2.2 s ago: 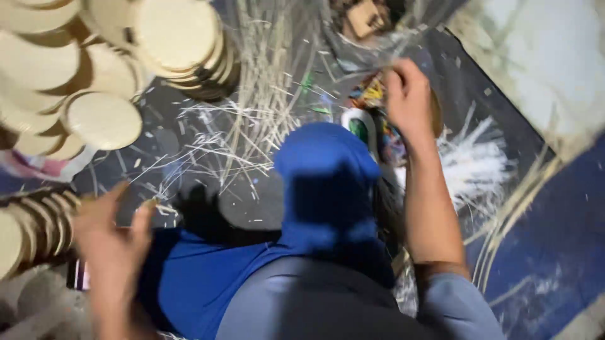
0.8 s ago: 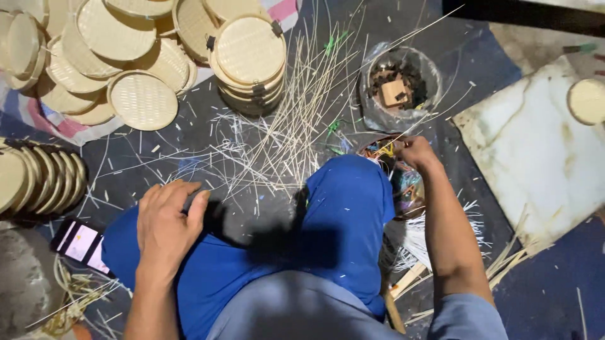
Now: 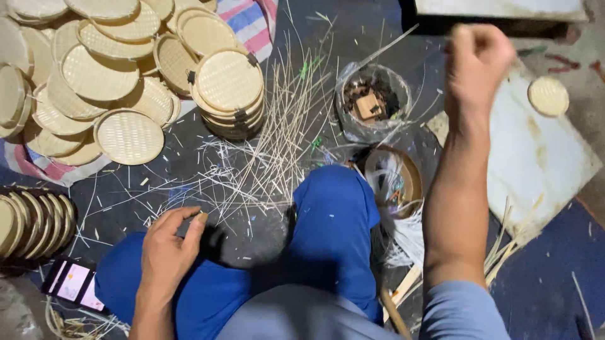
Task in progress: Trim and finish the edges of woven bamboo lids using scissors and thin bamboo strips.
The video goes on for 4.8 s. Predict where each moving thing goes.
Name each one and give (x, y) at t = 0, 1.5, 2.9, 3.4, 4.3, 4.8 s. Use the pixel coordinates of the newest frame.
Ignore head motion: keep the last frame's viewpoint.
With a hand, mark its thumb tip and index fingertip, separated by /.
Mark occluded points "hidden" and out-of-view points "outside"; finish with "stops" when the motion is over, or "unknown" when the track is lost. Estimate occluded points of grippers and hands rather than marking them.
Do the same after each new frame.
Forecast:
white plastic binding strip: (437, 99) (418, 95) (232, 215) (232, 177) (272, 187) (267, 203)
left hand: (202, 218)/(195, 209) (203, 219)/(199, 211) (229, 224)/(229, 212) (118, 226)/(124, 208) (263, 204)/(263, 189) (256, 214)/(259, 207)
right hand: (454, 36)/(452, 51) (423, 114)/(424, 115) (244, 218)/(241, 210) (322, 156)/(321, 157) (277, 189)/(275, 187) (267, 215)/(270, 184)

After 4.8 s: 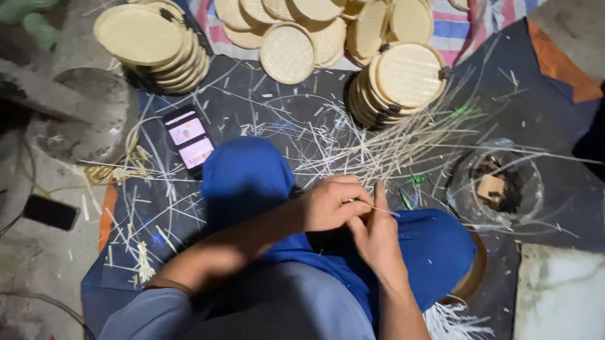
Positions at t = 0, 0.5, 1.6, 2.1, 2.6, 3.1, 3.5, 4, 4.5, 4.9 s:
white plastic binding strip: (369, 205) (355, 212) (365, 198) (363, 194) (363, 194) (363, 199) stops
left hand: (364, 209)/(369, 205) (358, 215)/(360, 211) (353, 199)/(352, 200) (358, 203)/(360, 197) (354, 197)/(355, 199) (357, 202)/(358, 204) stops
right hand: (352, 211)/(373, 190) (343, 218)/(382, 181) (378, 197)/(374, 197) (373, 198)/(370, 196) (386, 196)/(386, 192) (380, 197)/(379, 193) (379, 198)/(379, 195) (375, 200)/(376, 197) stops

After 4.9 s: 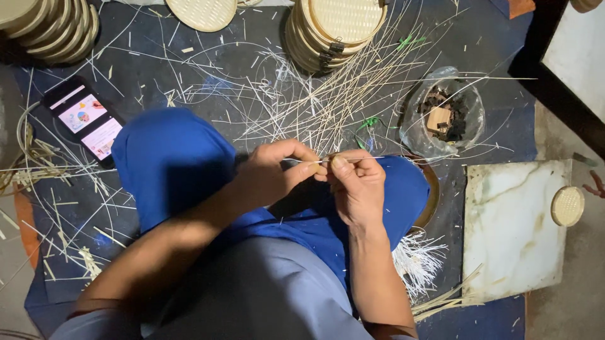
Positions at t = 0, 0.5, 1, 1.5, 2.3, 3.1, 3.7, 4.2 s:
round woven bamboo lid with binder clip: (346, 16) (346, 16) (346, 16) (346, 16) (336, 0) outside (310, 197) (300, 220)
white plastic binding strip: (319, 162) (320, 164) (319, 166) (337, 154) hidden (347, 158) (364, 163) (336, 165)
left hand: (315, 169)/(316, 164) (314, 172)/(317, 171) (317, 174)/(315, 170) (321, 150)/(322, 147) outside (306, 16)/(307, 12) (253, 167)/(268, 139) (301, 182)/(314, 171)
right hand: (337, 161)/(336, 159) (331, 165)/(331, 163) (329, 166)/(329, 164) (345, 170)/(343, 165) (338, 177)/(332, 170) (360, 156)/(346, 145) (373, 165)/(365, 156) (345, 153)/(338, 151)

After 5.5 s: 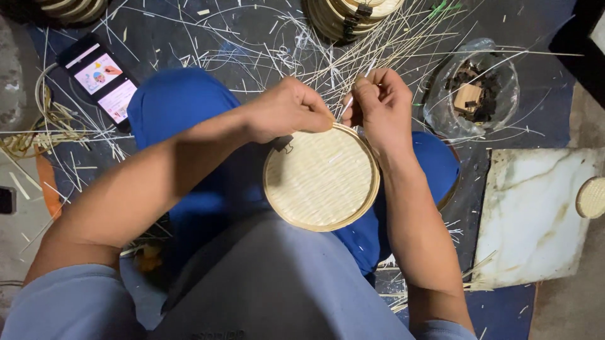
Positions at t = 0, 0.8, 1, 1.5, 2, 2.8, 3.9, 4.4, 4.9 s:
round woven bamboo lid with binder clip: (321, 177) (316, 174) (315, 177) (307, 157) (325, 146) (303, 56) (411, 174) (410, 173) (391, 157)
white plastic binding strip: (348, 104) (339, 97) (334, 98) (318, 84) (303, 72) hidden (479, 219) (479, 220) (414, 212)
left hand: (328, 126)/(331, 128) (327, 124)/(327, 113) (325, 126)/(335, 104) (310, 108)/(316, 91) (316, 102)/(319, 89) outside (380, 170)/(402, 144) (380, 170)/(404, 144) (367, 146)/(394, 113)
right hand: (358, 78)/(360, 87) (344, 98)/(344, 107) (336, 103)/(338, 117) (333, 119)/(339, 120) (327, 136)/(336, 133) unknown

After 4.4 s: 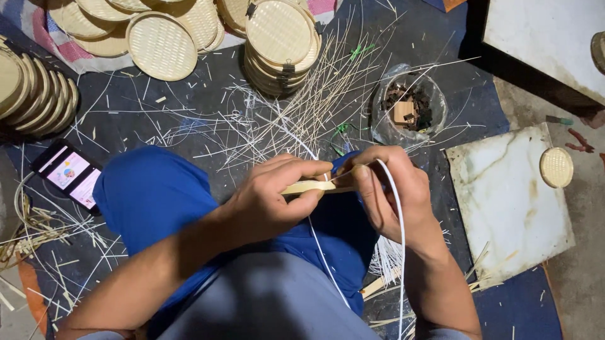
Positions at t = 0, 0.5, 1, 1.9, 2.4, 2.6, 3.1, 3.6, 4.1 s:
round woven bamboo lid with binder clip: (320, 189) (308, 180) (302, 181) (290, 157) (252, 126) (267, 144) (300, 211) (309, 224) (321, 222)
white plastic binding strip: (401, 212) (350, 221) (333, 217) (302, 189) (314, 169) (273, 145) (298, 161) (309, 184) (317, 190)
left hand: (316, 194)/(326, 167) (303, 177)/(315, 146) (294, 166)/(304, 142) (260, 138)/(261, 120) (206, 94)/(201, 76) (230, 110)/(225, 91) (294, 175)/(302, 160) (305, 199)/(309, 190) (311, 204)/(309, 197)
right hand: (356, 167)/(358, 159) (338, 177)/(337, 160) (306, 183)/(311, 178) (328, 187)/(333, 184) (400, 206)/(408, 197) (302, 190)/(316, 172) (333, 173)/(329, 163) (326, 191)/(324, 186) (333, 200)/(332, 195)

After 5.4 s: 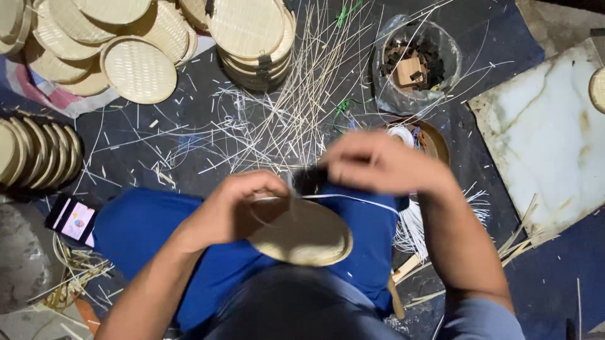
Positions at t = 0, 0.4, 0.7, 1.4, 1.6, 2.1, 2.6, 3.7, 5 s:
round woven bamboo lid with binder clip: (298, 231) (273, 213) (278, 208) (276, 223) (283, 224) (295, 233) (295, 233) (296, 239) (303, 237)
white plastic binding strip: (326, 196) (298, 170) (278, 181) (293, 181) (303, 172) (315, 175) (307, 177) (298, 180) (310, 182)
long thin bamboo strip: hidden hidden (307, 75) (346, 40) outside (441, 95) (446, 102) (439, 184) (402, 151)
left hand: (282, 216)/(287, 200) (244, 187)/(244, 181) (238, 198)/(242, 191) (249, 195)/(253, 183) (254, 186)/(261, 179) (282, 189)/(283, 184) (276, 175)/(283, 177) (287, 185)/(292, 187) (300, 185)/(309, 187)
right hand: (338, 164)/(327, 158) (323, 98)/(327, 104) (302, 81)/(309, 93) (336, 50)/(335, 55) (364, 31)/(361, 37) (442, 89)/(437, 92) (469, 91)/(464, 93) (338, 177)/(334, 161) (343, 172)/(332, 167)

